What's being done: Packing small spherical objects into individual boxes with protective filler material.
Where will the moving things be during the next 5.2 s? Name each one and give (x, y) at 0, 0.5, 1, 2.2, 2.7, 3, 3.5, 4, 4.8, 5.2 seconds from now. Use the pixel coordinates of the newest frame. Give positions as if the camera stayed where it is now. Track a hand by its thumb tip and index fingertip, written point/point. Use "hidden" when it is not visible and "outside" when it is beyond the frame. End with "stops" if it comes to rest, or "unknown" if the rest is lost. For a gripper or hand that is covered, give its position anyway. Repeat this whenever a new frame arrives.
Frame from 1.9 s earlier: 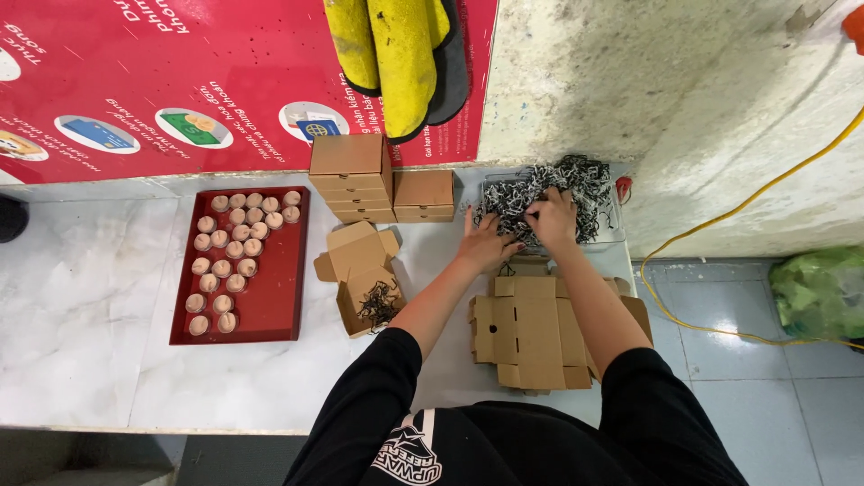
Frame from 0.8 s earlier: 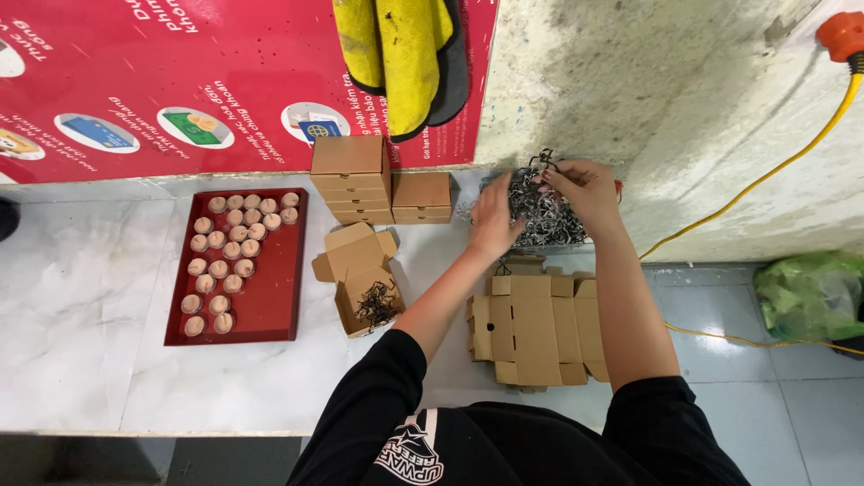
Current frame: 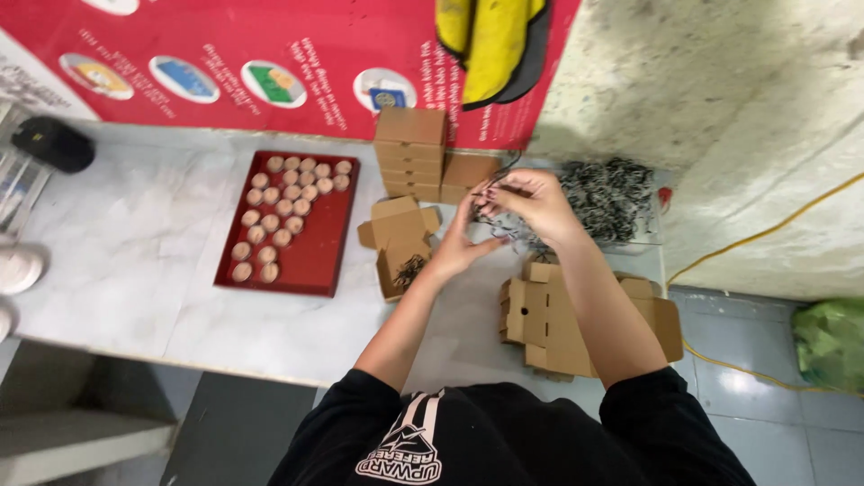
tuft of black shredded paper: (491, 193) (413, 265) (406, 277) (417, 274) (415, 276) (416, 275) (401, 275) (406, 271) (419, 272) (410, 275)
left hand: (499, 240)/(481, 192) (389, 261)/(391, 249) (384, 283)/(383, 271) (394, 286)/(388, 262) (394, 265)/(392, 249) (409, 296)/(408, 286) (422, 294)/(413, 281) (424, 298)/(396, 282) (424, 283)/(420, 265) (486, 253)/(489, 237)
right hand: (496, 192)/(490, 189) (423, 251)/(420, 246) (414, 274)/(405, 268) (431, 255)/(416, 246) (431, 270)/(416, 264) (436, 278)/(435, 262) (420, 271)/(414, 266) (428, 286)/(424, 287) (577, 208)/(577, 202) (574, 211)/(575, 208)

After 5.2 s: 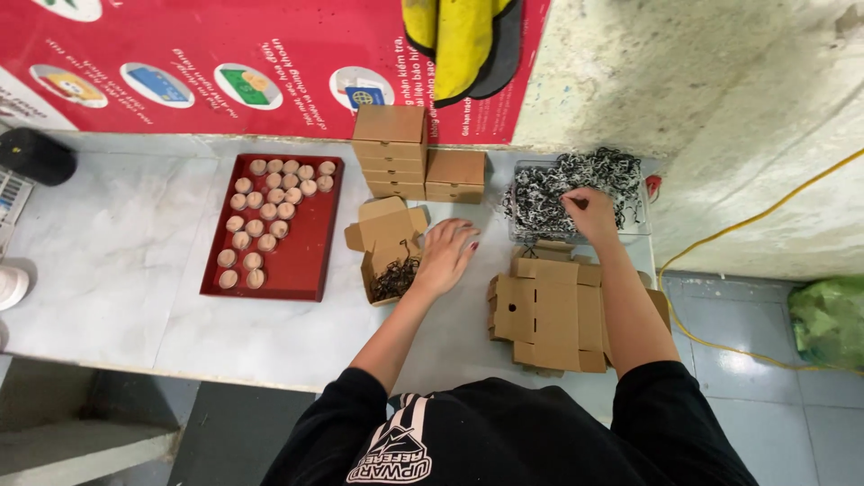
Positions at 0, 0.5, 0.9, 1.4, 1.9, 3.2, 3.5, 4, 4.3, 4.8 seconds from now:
heap of black and white shredded paper: (572, 192) (572, 192) (572, 192) (572, 192) (572, 192) (572, 192) (569, 189) (555, 191) (546, 187) (544, 200)
pinch of black shredded paper: hidden (558, 206) (583, 188) (595, 169) (468, 233) (396, 259) stops
left hand: (472, 247)/(474, 231) (538, 224)/(538, 191) (544, 231)/(538, 203) (554, 230)/(548, 219) (465, 246)/(469, 236) (384, 261)/(381, 258) (403, 279)/(401, 261) (495, 237)/(494, 217) (564, 202)/(568, 195) (546, 223)/(540, 220)
right hand: (563, 199)/(564, 196) (554, 206)/(555, 202) (591, 184)/(588, 187) (597, 161)/(592, 165) (467, 217)/(464, 218) (593, 199)/(587, 195) (604, 192)/(615, 171) (570, 197)/(581, 178) (530, 232)/(529, 209) (590, 226)/(603, 222)

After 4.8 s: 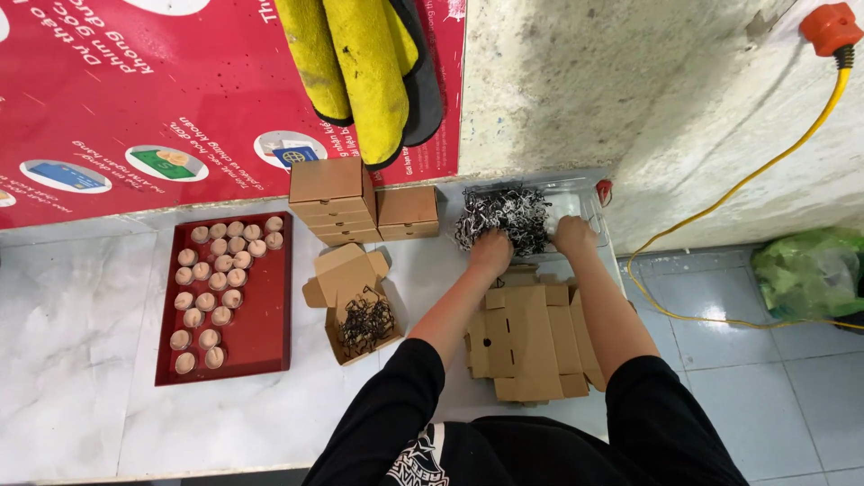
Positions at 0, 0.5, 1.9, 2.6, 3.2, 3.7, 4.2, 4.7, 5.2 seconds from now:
small round beige tealight candle: (231, 298) (231, 298) (231, 298) (231, 298) (231, 298) (231, 298) (254, 296) (333, 270) (352, 307)
small clear plastic bag: hidden hidden (363, 347) (293, 366) (269, 355) (222, 363) (221, 359) (300, 323) (331, 346)
left hand: (508, 244)/(503, 241) (512, 248)/(503, 238) (356, 334)/(354, 337) (270, 368)/(256, 348) (234, 369)/(232, 367) (205, 378)/(206, 378) (210, 372)/(211, 366) (285, 335)/(286, 327) (337, 346)/(342, 337)
right hand: (552, 238)/(565, 231) (580, 202)/(575, 202) (368, 349)/(355, 316) (293, 354)/(292, 346) (263, 310)/(259, 303) (231, 314)/(226, 283) (242, 310)/(240, 291) (328, 295)/(321, 265) (340, 318)/(325, 308)

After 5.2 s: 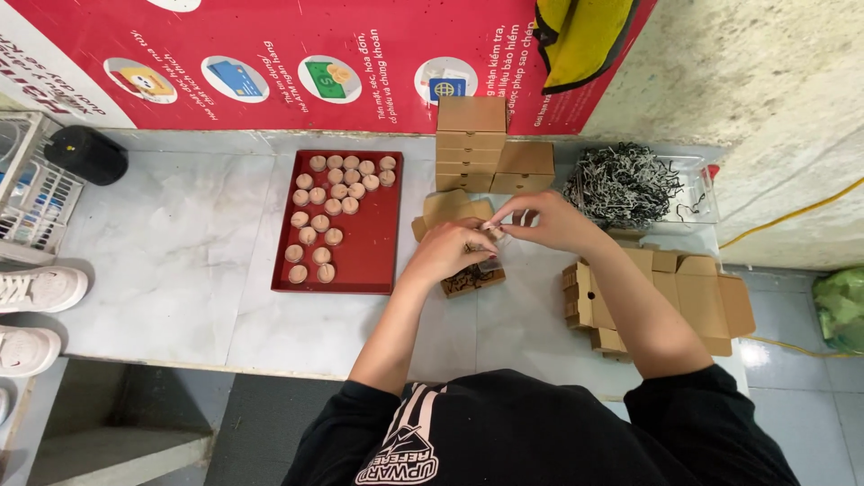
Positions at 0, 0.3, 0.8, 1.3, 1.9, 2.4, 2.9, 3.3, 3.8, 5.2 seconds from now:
small brown cardboard box: (462, 248) (462, 248) (462, 248) (462, 248) (457, 247) (457, 239) (469, 238) (470, 239) (481, 242) (498, 239)
small round beige tealight candle: (494, 231) (492, 237) (487, 240) (475, 251) (461, 270) (452, 258) (466, 259) (463, 252) (470, 246) hidden
small clear plastic bag: (486, 255) (488, 258) (497, 252) (483, 250) (467, 267) (460, 256) (474, 257) (473, 251) (480, 247) hidden
left hand: (489, 258)/(494, 250) (484, 243)/(481, 240) (472, 233)/(468, 230) (452, 256)/(447, 248) (442, 275)/(436, 265) (449, 296)/(418, 239) (469, 296)/(430, 230) (458, 280)/(408, 228) (463, 268)/(430, 222) (468, 249)/(455, 221)
right hand: (504, 229)/(490, 218) (499, 225)/(492, 214) (523, 246)/(514, 242) (514, 250)/(512, 247) (488, 261)/(494, 248) (501, 254)/(504, 221) (514, 221)/(503, 224) (527, 226)/(517, 213) (533, 238)/(526, 226) (515, 250)/(532, 217)

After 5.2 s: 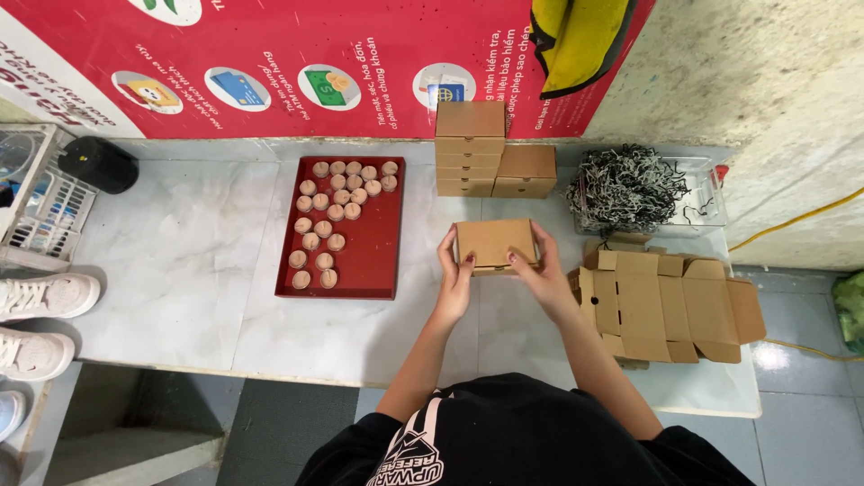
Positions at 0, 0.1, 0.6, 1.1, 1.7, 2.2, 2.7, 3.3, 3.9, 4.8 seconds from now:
small brown cardboard box: (495, 246) (515, 226) (525, 160) stops
foldable brown cardboard box blank: (664, 305) (664, 305) (664, 305) (664, 305) (664, 315) (678, 307) (597, 214) (517, 243) (489, 270) (491, 269)
left hand: (466, 256)/(452, 228) (470, 246)/(460, 219) (444, 196)/(427, 177) (461, 223)/(453, 207) (572, 312)/(583, 289) (577, 309)/(587, 292) (525, 270)/(545, 248) (486, 289)/(476, 270) (460, 302)/(460, 276) (478, 320)/(457, 253)
right hand: (513, 257)/(530, 223) (527, 237)/(547, 209) (535, 162)/(554, 152) (564, 206)/(578, 213) (583, 295)/(587, 295) (618, 273)/(615, 275) (572, 312)/(569, 301) (565, 275)/(575, 255) (519, 285)/(509, 261) (517, 293)/(499, 245)

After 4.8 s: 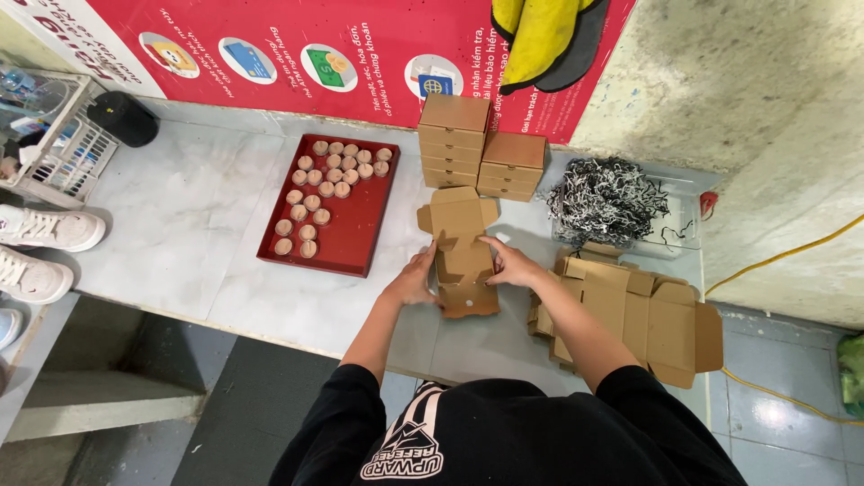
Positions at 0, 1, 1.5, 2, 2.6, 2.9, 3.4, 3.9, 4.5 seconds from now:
few strands of black shredded paper: hidden hidden hidden hidden (634, 237) (650, 220) (699, 188) (628, 202) (473, 237)
left hand: (443, 303)/(434, 236) (446, 287)/(444, 259) (445, 284)/(452, 263) (445, 283)/(451, 273) (564, 262)/(576, 239) (614, 254)/(634, 234) (603, 243)/(594, 233) (599, 227)/(598, 176) (460, 237)/(464, 230)
right hand: (488, 285)/(479, 236) (485, 280)/(480, 253) (486, 279)/(484, 273) (487, 275)/(480, 261) (628, 235)/(634, 235) (650, 220)/(652, 219) (713, 190)/(708, 189) (648, 187)/(647, 187) (514, 224)/(510, 224)

